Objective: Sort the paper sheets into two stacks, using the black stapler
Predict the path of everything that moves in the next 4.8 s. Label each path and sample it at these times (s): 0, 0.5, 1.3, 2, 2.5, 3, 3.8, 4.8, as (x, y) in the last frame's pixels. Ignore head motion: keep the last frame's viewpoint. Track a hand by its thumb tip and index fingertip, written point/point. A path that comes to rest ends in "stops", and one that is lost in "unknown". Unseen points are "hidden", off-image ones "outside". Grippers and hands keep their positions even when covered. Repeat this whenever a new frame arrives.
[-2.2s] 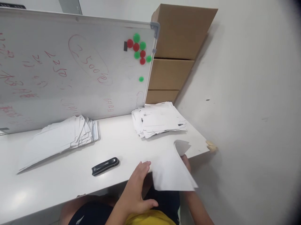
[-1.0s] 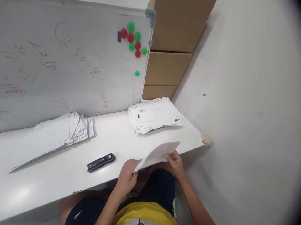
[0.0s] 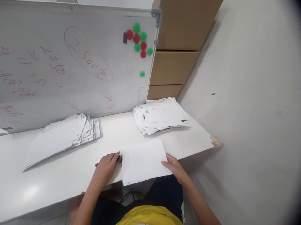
blank white paper set: (144, 161) (144, 161) (146, 166) (142, 168) (148, 156) (154, 113) stops
blank white sheet: (53, 140) (53, 140) (53, 140) (53, 140) (53, 140) (53, 140) (51, 145) (147, 156)
left hand: (116, 160)/(119, 153) (117, 160)/(119, 154) (116, 160)/(121, 154) (122, 160)/(125, 152) (121, 162)/(123, 150) (84, 142)/(77, 133) (64, 158)/(70, 153) (72, 148)/(74, 139)
right hand: (160, 160)/(157, 154) (161, 161)/(158, 155) (163, 166)/(159, 159) (158, 167)/(154, 159) (167, 152)/(163, 147) (165, 114)/(165, 108) (143, 138)/(141, 130) (158, 165)/(158, 157)

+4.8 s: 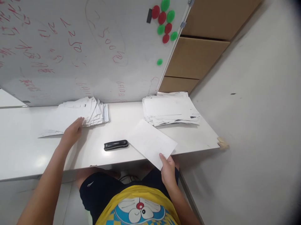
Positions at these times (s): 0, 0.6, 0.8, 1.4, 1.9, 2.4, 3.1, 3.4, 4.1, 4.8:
blank white sheet: (152, 143) (151, 141) (152, 143) (151, 142) (159, 149) (161, 150) (163, 156) (159, 157) (167, 150) hidden
paper set with printed table: hidden hidden hidden (73, 124) (139, 145) (143, 149) (150, 152) (151, 151) (149, 146) (170, 147)
sheet with gray printed bars: hidden hidden hidden (72, 120) (145, 145) (149, 149) (150, 150) (148, 146) (65, 117) (62, 122)
left hand: (82, 127)/(84, 119) (80, 130)/(73, 123) (77, 132)/(75, 125) (83, 134)/(84, 126) (137, 167)/(144, 164) (142, 171)/(151, 168) (144, 171)/(151, 160) (136, 165)/(143, 161) (58, 116)/(56, 120) (151, 150)/(145, 138)
right hand: (161, 154)/(161, 146) (160, 153)/(159, 146) (161, 154)/(161, 147) (159, 153)/(159, 147) (153, 160)/(151, 151) (153, 163)/(150, 153) (154, 170)/(151, 155) (151, 168)/(149, 158) (157, 158)/(156, 151) (183, 149)/(181, 147)

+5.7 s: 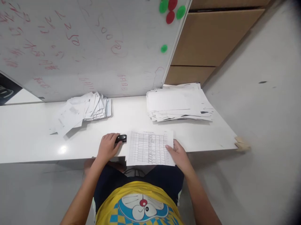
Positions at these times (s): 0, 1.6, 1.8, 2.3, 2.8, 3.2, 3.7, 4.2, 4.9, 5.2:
paper set with printed table: (150, 148) hidden (169, 109) (169, 103) (181, 101) stops
sheet with gray printed bars: (71, 116) (71, 116) (71, 116) (71, 116) (69, 116) (70, 118) (78, 126) (119, 141) (134, 140) (138, 143)
sheet with handwritten notes: (56, 127) (56, 127) hidden hidden hidden hidden (26, 136) (81, 149) (105, 151) (112, 157)
left hand: (120, 141)/(120, 135) (88, 131)/(76, 119) (78, 127)/(67, 119) (71, 132)/(68, 124) (72, 132)/(68, 124) (74, 132)/(74, 123) (84, 139)/(89, 133) (122, 160)/(128, 153) (111, 141)/(108, 133) (115, 143)/(111, 135)

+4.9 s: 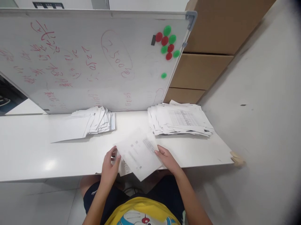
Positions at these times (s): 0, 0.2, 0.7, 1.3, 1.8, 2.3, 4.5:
sheet with gray printed bars: (139, 154) (143, 157) (144, 158) (148, 156) (151, 160) (150, 166) (143, 169)
sheet with handwritten notes: (125, 165) (132, 170) (134, 169) (143, 176) (136, 178) (129, 178) (110, 168)
left hand: (119, 154)/(115, 146) (122, 157)/(118, 148) (122, 160)/(120, 164) (134, 172)/(136, 177) (128, 165)/(126, 170) (123, 164)/(124, 173) (109, 169)/(108, 166)
right hand: (154, 150)/(149, 147) (156, 148)/(150, 144) (155, 146)/(152, 138) (159, 144)/(155, 139) (156, 145)/(154, 142) (148, 153)/(149, 147) (152, 154)/(147, 151)

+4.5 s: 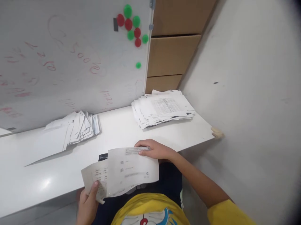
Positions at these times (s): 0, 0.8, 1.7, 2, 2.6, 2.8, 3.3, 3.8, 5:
sheet with gray printed bars: (133, 169) (142, 159) (143, 157) (142, 157) (141, 158) (141, 157) (140, 147) (181, 123) hidden
sheet with handwritten notes: (100, 178) (112, 162) (113, 161) (112, 160) (113, 161) (113, 161) (122, 168) (114, 160) (172, 111)
left hand: (98, 180)/(98, 176) (111, 161)/(109, 160) (108, 158)/(101, 147) (110, 160)/(104, 147) (112, 154)/(105, 143) (112, 155)/(105, 144) (108, 151)/(107, 147) (94, 151)/(90, 147) (164, 82)/(175, 77)
right hand: (139, 153)/(134, 150) (143, 143)/(136, 141) (142, 141)/(136, 140) (142, 141)/(136, 140) (142, 141)/(136, 140) (142, 141)/(136, 140) (146, 136)/(144, 135) (179, 130)/(181, 126) unknown

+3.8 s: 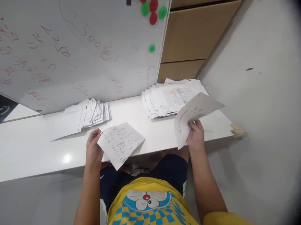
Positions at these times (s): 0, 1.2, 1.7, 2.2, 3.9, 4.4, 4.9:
sheet with gray printed bars: (193, 114) hidden (172, 142) (177, 161) (159, 135) (159, 138) (159, 138)
sheet with handwritten notes: (120, 144) (179, 98) (172, 101) hidden (171, 96) stops
left hand: (103, 134)/(99, 130) (177, 63)/(192, 57) (179, 79)/(175, 83) unknown

